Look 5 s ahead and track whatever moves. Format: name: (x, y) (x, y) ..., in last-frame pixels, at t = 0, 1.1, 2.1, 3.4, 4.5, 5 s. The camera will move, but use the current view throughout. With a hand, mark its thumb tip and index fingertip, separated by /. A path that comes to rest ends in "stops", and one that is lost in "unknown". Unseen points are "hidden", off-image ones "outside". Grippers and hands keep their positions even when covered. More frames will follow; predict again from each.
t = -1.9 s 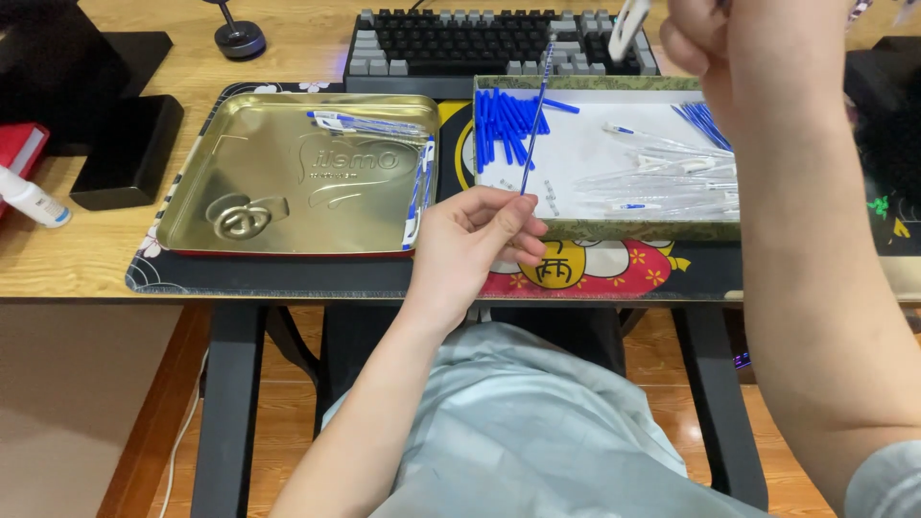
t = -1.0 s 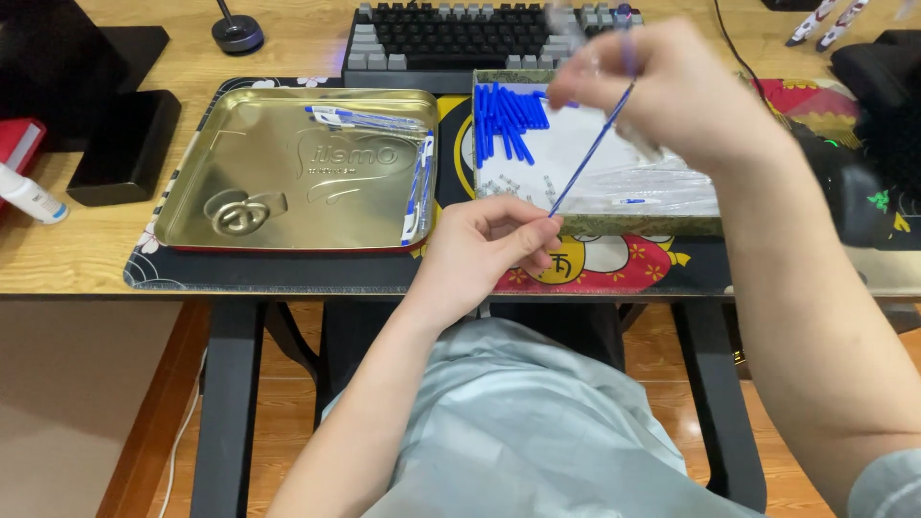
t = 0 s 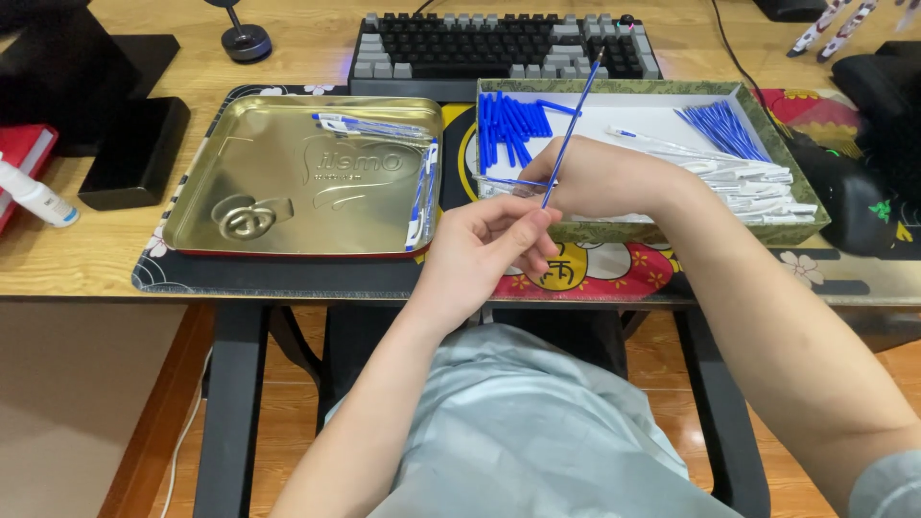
thin blue ink refill: (573, 127) (590, 53) (739, 112) hidden hidden hidden
clear pen barrel with white clip: (504, 190) (662, 72) (753, 81) hidden hidden hidden
thin blue ink refill: (518, 183) (651, 67) (745, 89) (762, 107) (795, 130) (776, 125)
clear pen with white clip: (419, 206) (419, 206) (419, 206) (419, 206) (427, 174) (391, 189)
left hand: (544, 217)/(558, 217) (525, 198)/(556, 200) (535, 210)/(565, 218) (542, 215)/(569, 227) (434, 200)/(436, 188) (390, 200)/(393, 184)
right hand: (519, 212)/(520, 209) (620, 96)/(646, 125) (740, 109)/(778, 111) (731, 143)/(732, 146) (726, 159)/(699, 170) (718, 152)/(693, 172)

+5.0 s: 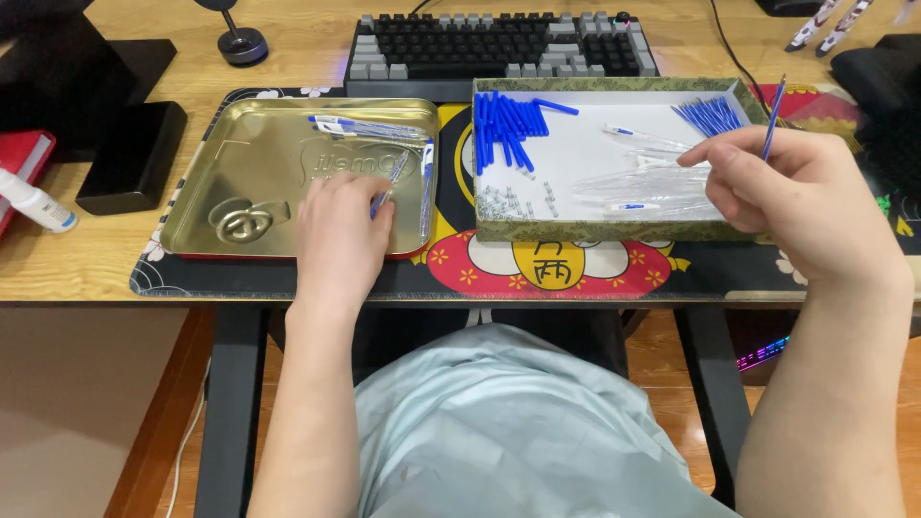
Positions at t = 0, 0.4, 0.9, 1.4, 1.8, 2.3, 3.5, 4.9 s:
thin blue ink refill: (773, 122) (771, 124) (761, 127) (757, 127) (750, 129) (743, 135) (706, 240) (808, 506)
clear pen with white clip: (386, 191) (384, 152) (400, 152) (397, 111) (397, 120) (379, 159) (373, 169) (389, 176)
left hand: (386, 202)/(388, 186) (368, 177)/(372, 145) (364, 150)/(366, 130) (367, 147)/(362, 125) (366, 141)/(353, 110) (357, 135)/(358, 109) (358, 136)/(369, 129) (381, 144)/(399, 146)
right hand: (714, 150)/(689, 171) (713, 150)/(688, 171) (705, 151)/(682, 174) (707, 151)/(679, 177) (702, 154)/(674, 179) (701, 155)/(674, 180) (674, 271)/(655, 304) outside

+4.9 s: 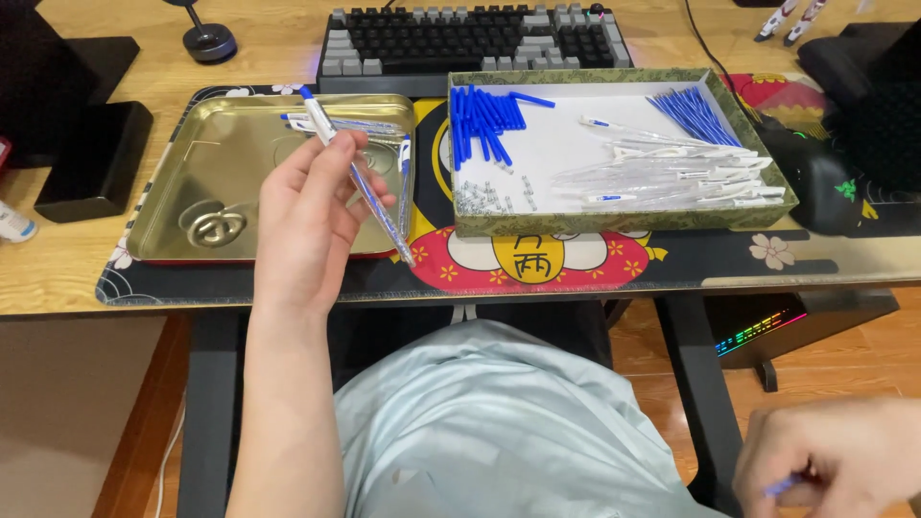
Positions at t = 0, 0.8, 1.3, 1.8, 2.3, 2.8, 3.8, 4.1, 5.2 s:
thin blue ink refill: (783, 486) (625, 150) (591, 175) (575, 190) (584, 187) (583, 154) (640, 67) (576, 99) (445, 75)
clear pen with white clip: (357, 173) (453, 192) (493, 192) (475, 192) (482, 195) (507, 215) (509, 258) (490, 242) (500, 284)
blue pen plunger: hidden hidden hidden hidden hidden hidden (547, 166) (519, 156) (473, 98)
left hand: (348, 140)/(368, 141) (459, 169)/(475, 143) (489, 174)/(496, 154) (475, 177)/(466, 168) (488, 185)/(478, 168) (528, 217)/(522, 181) (534, 242)/(541, 227) (513, 227)/(511, 208) (516, 260)/(551, 252)
right hand: outside (577, 133)/(539, 146) (543, 163)/(503, 164) (522, 178)/(489, 177) (517, 188)/(506, 185) (553, 161)/(532, 189) (568, 99)/(549, 136) (505, 143)/(514, 170) (461, 97)/(451, 101)

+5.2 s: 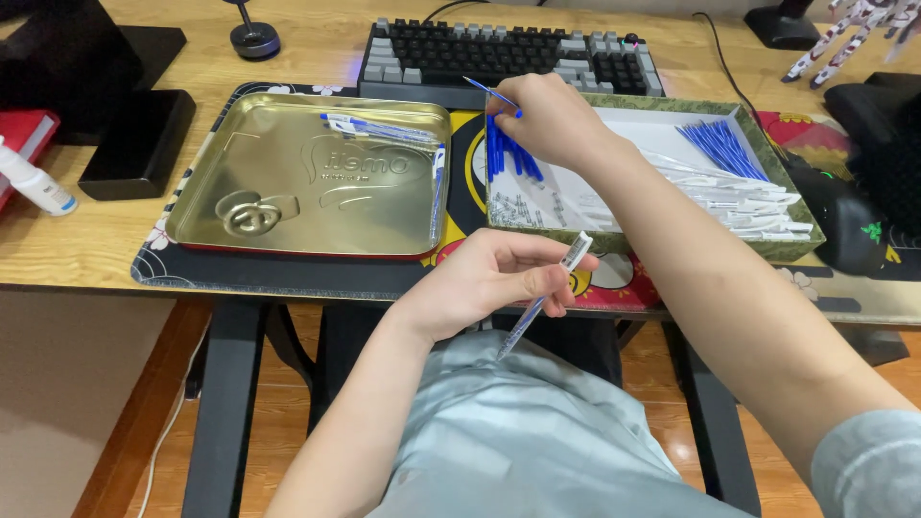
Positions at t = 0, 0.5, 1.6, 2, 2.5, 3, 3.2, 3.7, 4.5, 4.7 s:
thin blue ink refill: (492, 92) (496, 94) (644, 40) (635, 32) (677, 25) (606, 83) (545, 167) (543, 169) (692, 88) (726, 122)
clear pen with white clip: (544, 295) (548, 290) (536, 103) (550, 86) (642, 106) (564, 79) (511, 162) (513, 169) (719, 81) (732, 125)
thin blue ink refill: hidden hidden hidden (530, 173) (543, 123) (532, 114) (530, 112) (531, 116) (718, 83) (729, 130)
left hand: (565, 272)/(593, 268) (569, 265)/(596, 263) (458, 160)/(473, 160) (532, 206)/(546, 207) (525, 203)/(541, 206) (516, 196)/(538, 207) (513, 192)/(538, 199) (514, 192)/(539, 201) (520, 200)/(543, 179) (522, 204)/(548, 189)
right hand: (505, 114)/(494, 116) (504, 128)/(501, 120) (559, 99)/(549, 85) (562, 56)/(549, 61) (613, 23)/(592, 35) (547, 135)/(545, 162) (536, 200)/(536, 202) (532, 212)/(531, 210) (698, 109)/(750, 139) (716, 147)/(751, 163)

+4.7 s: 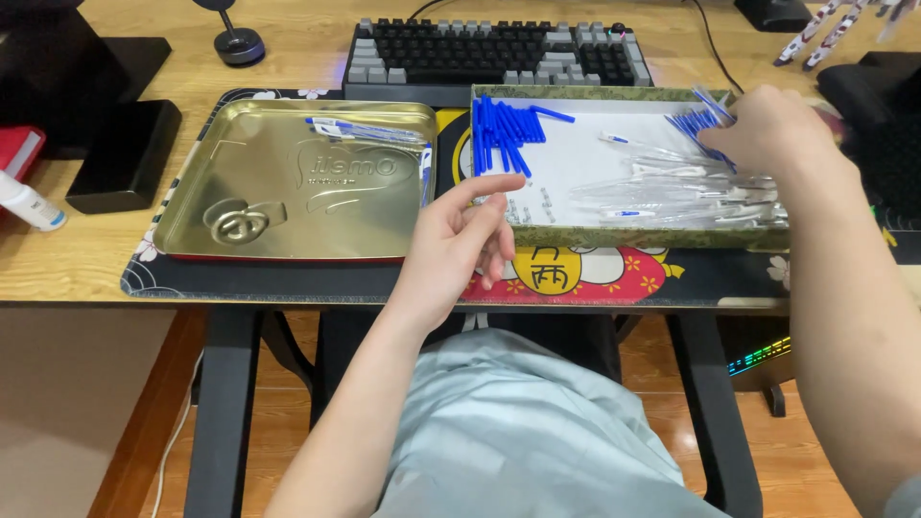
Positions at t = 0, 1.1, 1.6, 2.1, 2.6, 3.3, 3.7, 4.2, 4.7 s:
thin blue ink refill: (712, 108) (673, 141) (691, 125) (795, 105) (731, 124) (643, 151) (617, 160) (626, 149) (601, 185)
clear pen with white clip: (424, 181) (424, 181) (424, 181) (424, 181) (420, 172) (391, 153) (556, 206) (518, 185) (480, 201)
left hand: (501, 200)/(529, 184) (508, 208)/(535, 204) (495, 204)/(520, 198) (436, 205)/(433, 192) (417, 201)/(422, 198) (370, 180)/(377, 142) (547, 223)/(560, 205) (514, 191)/(518, 187) (482, 173)/(488, 159)
right hand: (703, 133)/(739, 148) (658, 177)/(664, 181) (666, 164)/(664, 166) (733, 118)/(703, 138) (676, 137)/(651, 158) (602, 167)/(576, 193) (555, 176)/(549, 188) (607, 134)/(538, 155) (560, 165)/(522, 168)

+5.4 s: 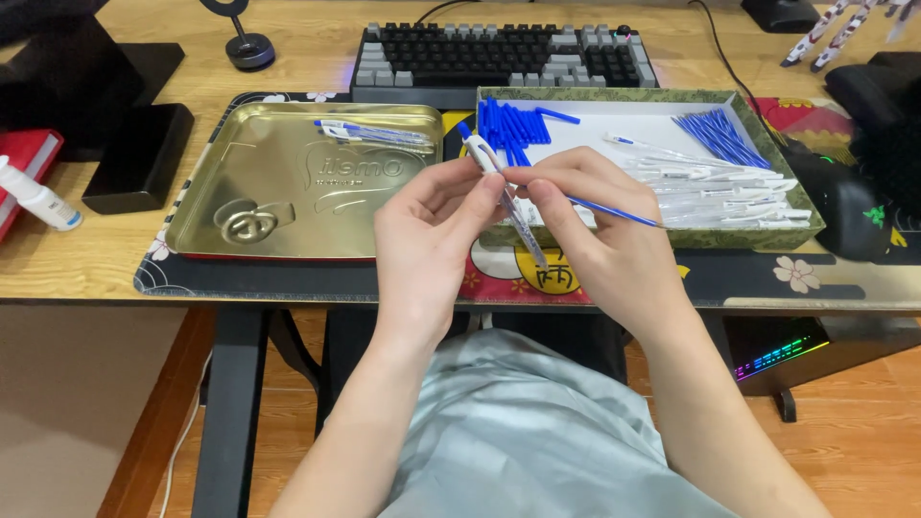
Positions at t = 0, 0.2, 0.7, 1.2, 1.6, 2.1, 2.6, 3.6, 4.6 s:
thin blue ink refill: (597, 207) (612, 181) (611, 167) (613, 133) (673, 127) (634, 108) (516, 127) (552, 154) (765, 22)
clear pen with white clip: (507, 199) (521, 213) (543, 222) (531, 235) (549, 254) (550, 278) (548, 280) (499, 201) (698, 66)
blue pen plunger: hidden hidden hidden (555, 162) (600, 168) (595, 110) hidden hidden hidden
left hand: (497, 181)/(494, 164) (520, 193)/(516, 161) (552, 227)/(539, 215) (553, 221)/(545, 209) (576, 245)/(568, 242) (568, 257)/(574, 246) (566, 261)/(575, 248) (463, 172)/(454, 142) (539, 227)/(554, 219)
right hand: (533, 185)/(507, 176) (564, 170)/(532, 175) (596, 171)/(564, 200) (582, 153)/(544, 155) (608, 156)/(582, 162) (605, 132)/(594, 113) (524, 161)/(517, 130) (531, 163)/(544, 219) outside/(764, 16)

